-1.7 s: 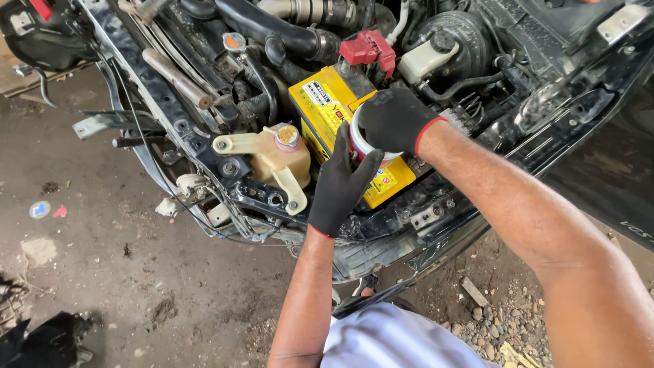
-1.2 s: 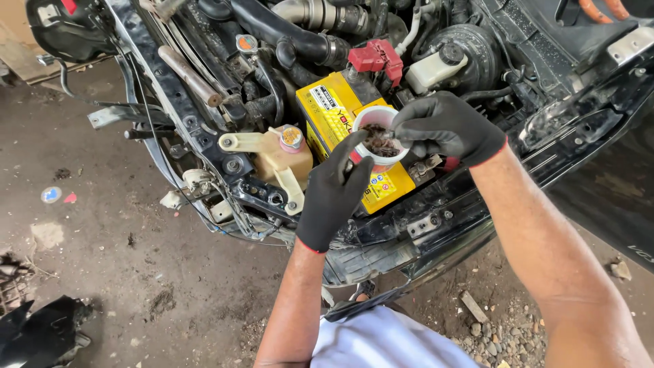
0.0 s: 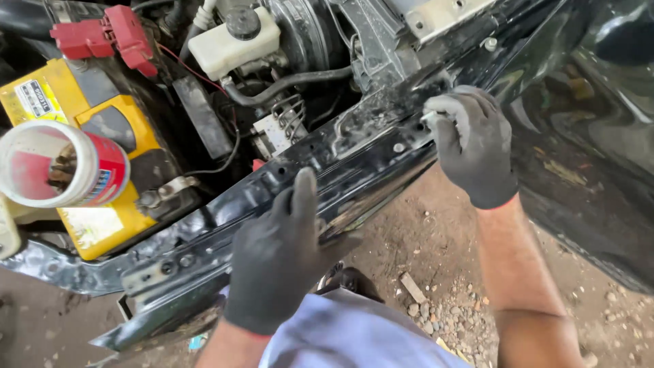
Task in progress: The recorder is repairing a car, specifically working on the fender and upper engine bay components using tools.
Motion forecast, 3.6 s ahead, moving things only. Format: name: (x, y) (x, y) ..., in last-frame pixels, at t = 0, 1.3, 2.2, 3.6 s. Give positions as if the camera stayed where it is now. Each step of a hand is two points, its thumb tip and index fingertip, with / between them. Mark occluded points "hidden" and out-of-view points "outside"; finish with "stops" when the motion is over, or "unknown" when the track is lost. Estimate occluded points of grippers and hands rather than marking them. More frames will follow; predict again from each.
small metal bolt: (429, 119) (455, 136) (436, 135) (451, 111)
left hand: (359, 241)/(303, 174) (415, 182)/(367, 145) (417, 183)/(359, 153) (431, 166)/(378, 158)
right hand: (433, 117)/(430, 111) (462, 132)/(459, 126) (441, 128)/(439, 120) (455, 106)/(453, 101)

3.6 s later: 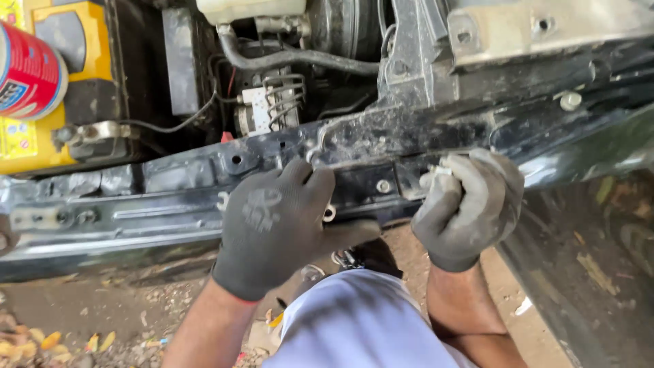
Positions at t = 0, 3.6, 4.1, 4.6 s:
silver combination wrench: (278, 208) hidden (249, 170) (345, 195)
small metal bolt: (440, 171) (369, 146) (371, 156) hidden
left hand: (375, 232)/(314, 191) (213, 293)/(183, 226) (360, 232)/(325, 164) (373, 204)/(336, 185)
right hand: (450, 166)/(450, 158) (381, 139)/(379, 139) (385, 142)/(379, 148) (393, 153)/(389, 136)

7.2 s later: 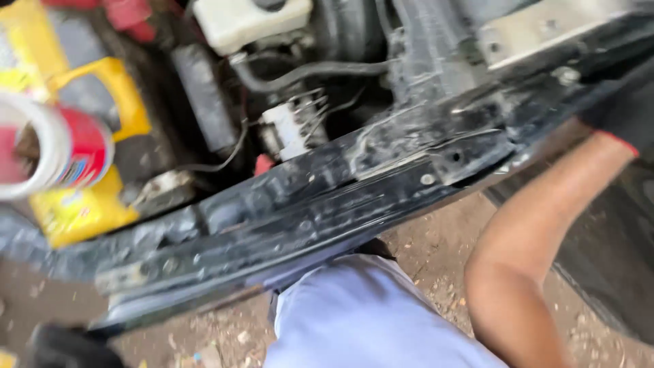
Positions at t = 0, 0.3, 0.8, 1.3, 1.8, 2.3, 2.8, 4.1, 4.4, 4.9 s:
left hand: (53, 331)/(96, 351) (76, 296)/(97, 299) (63, 267)/(52, 262) (84, 240)/(76, 238) (89, 269)/(77, 260) (84, 309)/(86, 299) (127, 321)/(94, 273) (147, 290)/(122, 245) (143, 290)/(123, 243) (136, 291)/(111, 250)
right hand: (582, 51)/(575, 53) (440, 34)/(435, 35) (444, 176)/(428, 172) (410, 174)/(412, 176) (219, 241)/(217, 231) (41, 155)/(48, 140) (164, 266)/(186, 248) (6, 129)/(13, 110) outside (171, 257)/(186, 240)

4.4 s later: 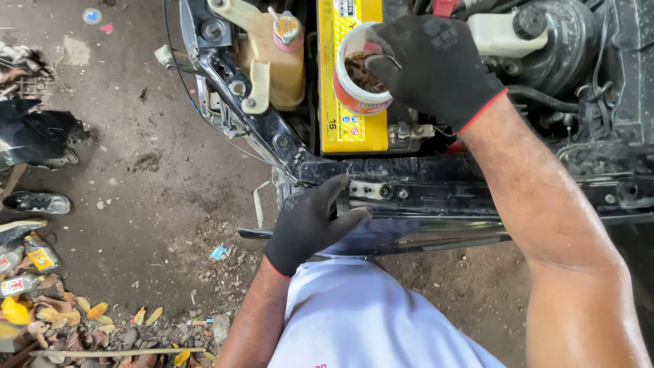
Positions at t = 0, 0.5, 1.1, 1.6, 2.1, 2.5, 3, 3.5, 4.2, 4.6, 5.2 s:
silver combination wrench: hidden hidden hidden hidden (428, 186) (414, 188) (419, 196) hidden hidden hidden (426, 202)
left hand: (365, 219)/(346, 177) (366, 216)/(349, 177) (357, 205)/(344, 180) (446, 180)/(481, 151) (404, 196)/(402, 183) (403, 194)/(397, 186) (393, 193)/(387, 185) (403, 194)/(396, 187) (404, 201)/(400, 180) (388, 206)/(378, 185) (377, 192)/(390, 170)
right hand: (372, 66)/(378, 42) (402, 198)/(414, 189) (412, 210)/(404, 193) (436, 212)/(419, 196) (448, 190)/(439, 170) (440, 185)/(437, 190) (442, 203)/(441, 192) (417, 145)/(412, 124) (391, 127)/(430, 85) (369, 148)/(381, 126) (382, 242)/(391, 219)

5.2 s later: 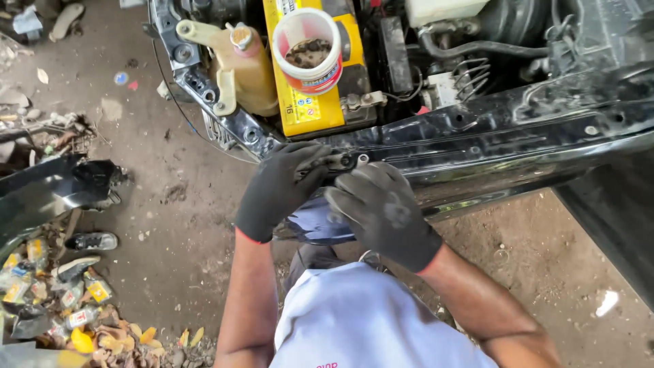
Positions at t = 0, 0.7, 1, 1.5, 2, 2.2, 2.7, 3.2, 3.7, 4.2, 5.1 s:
silver combination wrench: (360, 167) (395, 163) (413, 187) (377, 156) (376, 145) (373, 148) (363, 141) (352, 133) (341, 151) (327, 174) (377, 191)
left hand: (325, 172)/(330, 149) (344, 168)/(350, 158) (342, 169)/(354, 160) (349, 164)/(350, 153) (347, 164)/(353, 152) (348, 164)/(355, 150) (350, 158)/(353, 144) (348, 161)/(335, 156) (316, 183)/(323, 151) (319, 183)/(343, 161) (348, 180)/(352, 168)
right hand: (333, 214)/(331, 192) (434, 176)/(428, 165) (448, 170)/(431, 157) (380, 167)/(385, 147) (369, 166)/(380, 161) (369, 166)/(377, 157) (366, 155)/(372, 144) (339, 111)/(348, 91) (291, 124)/(289, 99) (272, 216)/(253, 180) (397, 224)/(390, 221)

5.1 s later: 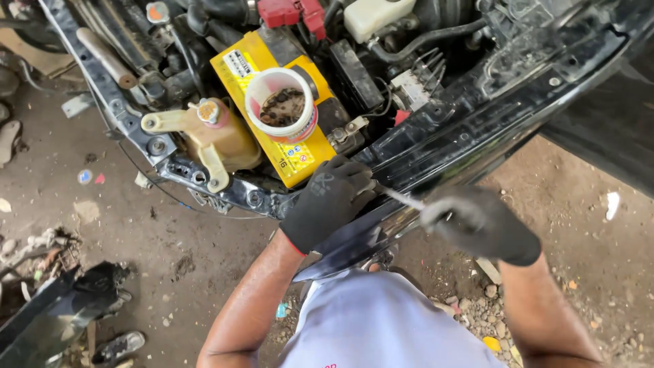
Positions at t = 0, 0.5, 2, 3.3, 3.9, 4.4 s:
silver combination wrench: (405, 199) (397, 158) (399, 189) hidden (363, 208) (394, 201)
left hand: (372, 197)/(371, 185) (377, 190)/(373, 166) (373, 194)/(372, 174) (362, 198)/(362, 174) (351, 189)/(356, 168) (369, 199)/(366, 181)
right hand: (435, 224)/(428, 223) (414, 131)/(405, 118) (459, 206)/(449, 198) (322, 107)/(349, 64) (308, 243)/(296, 215) (419, 215)/(413, 203)

